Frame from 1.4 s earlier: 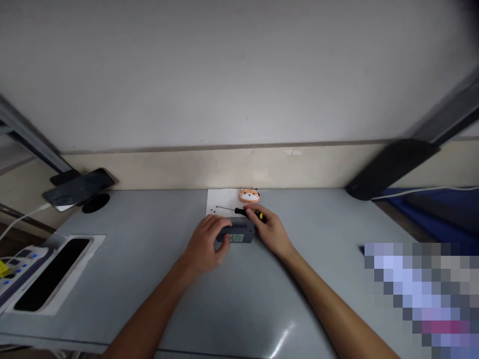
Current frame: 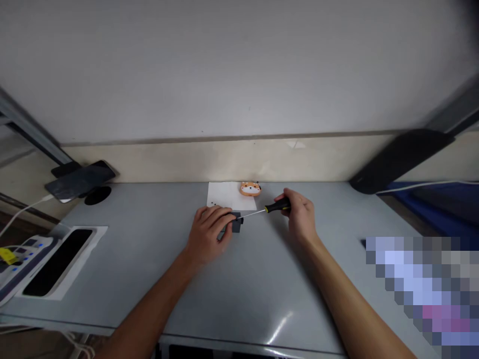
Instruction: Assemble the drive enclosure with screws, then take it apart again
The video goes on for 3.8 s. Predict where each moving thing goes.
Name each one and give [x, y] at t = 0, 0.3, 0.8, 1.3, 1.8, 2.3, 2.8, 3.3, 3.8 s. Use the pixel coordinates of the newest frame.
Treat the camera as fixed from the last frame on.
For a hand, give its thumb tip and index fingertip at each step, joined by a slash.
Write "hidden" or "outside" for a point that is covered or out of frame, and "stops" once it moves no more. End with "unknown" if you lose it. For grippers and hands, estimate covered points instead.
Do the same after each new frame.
black and yellow screwdriver: [271, 208] [271, 209] [272, 208] [273, 209] [272, 209] [278, 202] [258, 199] [240, 206] [245, 204]
dark gray enclosure cover with red lettering: [233, 220] [234, 223] [234, 222] [235, 221] [234, 221] [236, 221] [235, 214] [235, 218] [238, 236]
left hand: [229, 223]/[236, 219] [229, 224]/[239, 217] [230, 223]/[239, 218] [230, 223]/[240, 217] [230, 223]/[238, 221] [230, 228]/[241, 216] [229, 221]/[228, 216] [228, 221]/[231, 217] [230, 244]/[233, 216]
right hand: [285, 189]/[277, 200] [286, 189]/[277, 201] [287, 189]/[278, 201] [289, 188]/[280, 200] [290, 189]/[281, 200] [299, 187]/[288, 196] [276, 188]/[264, 196] [251, 202]/[245, 203] [260, 196]/[251, 202]

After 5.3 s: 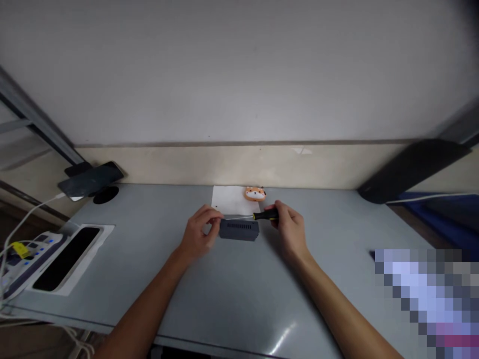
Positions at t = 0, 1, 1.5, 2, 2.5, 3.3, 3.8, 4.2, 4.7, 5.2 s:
black and yellow screwdriver: [259, 216] [240, 211] [242, 210] [278, 209] [272, 212] [271, 211] [273, 211] [274, 211] [272, 210] [279, 211]
dark gray enclosure cover with red lettering: [239, 230] [239, 230] [239, 230] [231, 228] [232, 228] [232, 228] [232, 228] [230, 227] [227, 226] [234, 230]
tiny black screw: hidden [216, 207] [218, 205] [243, 212] hidden hidden hidden hidden hidden hidden
left hand: [219, 221]/[225, 221] [198, 210]/[208, 212] [205, 214]/[213, 216] [224, 228]/[228, 223] [230, 229]/[237, 220] [231, 229]/[238, 219] [231, 229]/[241, 221] [224, 224]/[230, 216] [211, 213]/[220, 215] [229, 229]/[228, 220]
right hand: [276, 201]/[265, 212] [251, 210]/[245, 209] [254, 209]/[246, 207] [295, 199]/[287, 202] [287, 201]/[280, 206] [285, 201]/[277, 207] [288, 200]/[280, 206] [290, 200]/[282, 204] [289, 200]/[281, 205] [302, 197]/[287, 205]

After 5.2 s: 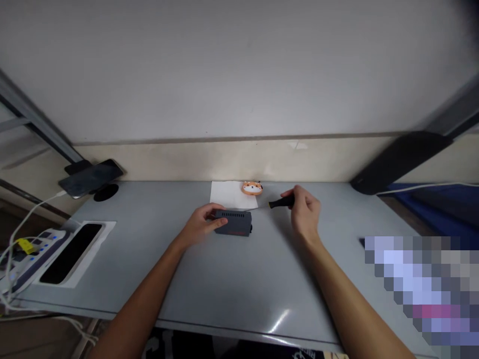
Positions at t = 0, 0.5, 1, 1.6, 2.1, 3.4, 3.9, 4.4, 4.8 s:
black and yellow screwdriver: [275, 203] [276, 228] [266, 238] [264, 238] [263, 240] [254, 235] [263, 221] stops
tiny black screw: hidden [253, 242] hidden hidden [242, 240] hidden hidden hidden hidden
left hand: [227, 221]/[227, 214] [224, 212]/[226, 214] [224, 212]/[227, 216] [223, 212]/[227, 216] [223, 212]/[227, 216] [227, 216]/[232, 215] [231, 221]/[234, 223] [221, 198]/[223, 199] [206, 200]/[210, 195]
right hand: [296, 189]/[282, 198] [289, 204]/[279, 224] [276, 227]/[273, 243] [278, 228]/[271, 242] [279, 228]/[271, 243] [276, 223]/[260, 233] [289, 209]/[269, 219] [288, 202]/[270, 214] [288, 204]/[271, 214]

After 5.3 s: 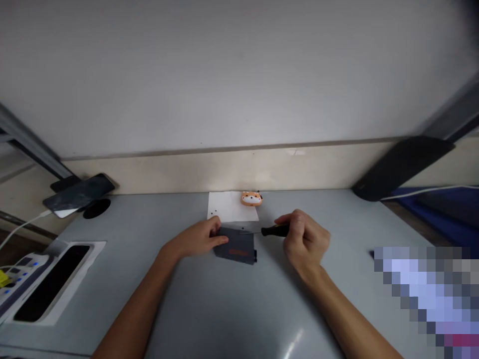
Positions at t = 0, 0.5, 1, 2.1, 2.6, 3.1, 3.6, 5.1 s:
black and yellow screwdriver: [268, 231] [265, 234] [265, 237] [276, 223] [266, 226] [267, 227] [271, 229] [265, 227]
dark gray enclosure cover with red lettering: [235, 245] [231, 259] [220, 268] [231, 262] [240, 266] stops
left hand: [229, 241]/[221, 238] [229, 238]/[234, 237] [235, 243]/[240, 248] [235, 238]/[240, 240] [226, 223]/[231, 224] [233, 228]/[236, 224] [236, 235]/[237, 230] [222, 213]/[221, 212]
right hand: [295, 217]/[276, 226] [284, 214]/[272, 227] [282, 214]/[272, 230] [299, 206]/[283, 217] [286, 210]/[274, 220] [287, 212]/[274, 223] [291, 211]/[279, 222] [287, 212]/[274, 222]

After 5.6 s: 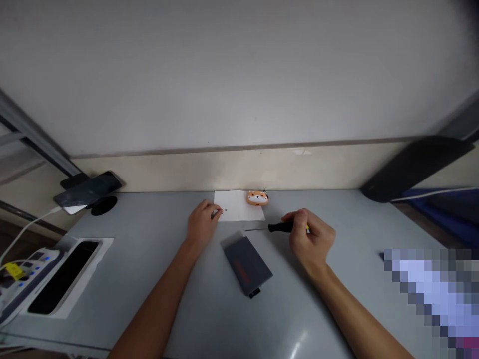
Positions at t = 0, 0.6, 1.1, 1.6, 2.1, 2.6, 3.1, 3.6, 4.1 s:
black and yellow screwdriver: [275, 227] [285, 225] [305, 225] [303, 239] [320, 231] [269, 254] [299, 237] [291, 235] [286, 235]
dark gray enclosure cover with red lettering: [248, 264] [250, 264] [255, 244] [255, 242] [259, 242] [264, 242] [286, 244] [288, 248] [288, 248]
left hand: [221, 211]/[222, 211] [237, 277]/[258, 241] [254, 267]/[253, 235] [254, 263]/[252, 233] [259, 270]/[257, 230] [251, 271]/[261, 224] [235, 259]/[249, 226] [259, 260]/[262, 234] [256, 266]/[263, 237]
right hand: [299, 212]/[284, 223] [315, 212]/[294, 221] [344, 210]/[316, 218] [327, 217]/[310, 235] [373, 222]/[332, 225] [287, 237]/[278, 251] [320, 210]/[307, 231] [315, 214]/[301, 231] [309, 216]/[293, 231]

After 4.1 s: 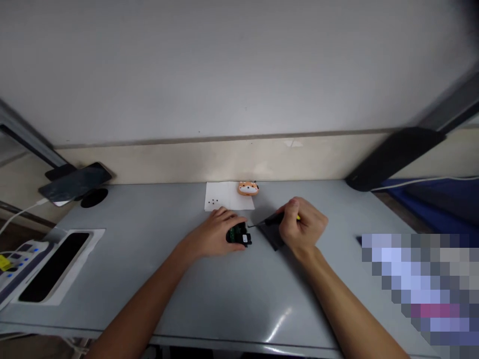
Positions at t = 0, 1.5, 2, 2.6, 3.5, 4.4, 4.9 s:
black and yellow screwdriver: [272, 220] [276, 212] [247, 219] [242, 224] [242, 223] [227, 205] [229, 203]
left hand: [244, 250]/[251, 224] [239, 202]/[241, 203] [217, 219]/[221, 224] [218, 220]/[217, 228] [218, 222]/[218, 229] stops
right hand: [292, 202]/[279, 217] [303, 195]/[285, 204] [261, 205]/[253, 218] [255, 209]/[249, 221] [258, 208]/[250, 221] [227, 185]/[227, 189] [243, 186]/[231, 191]

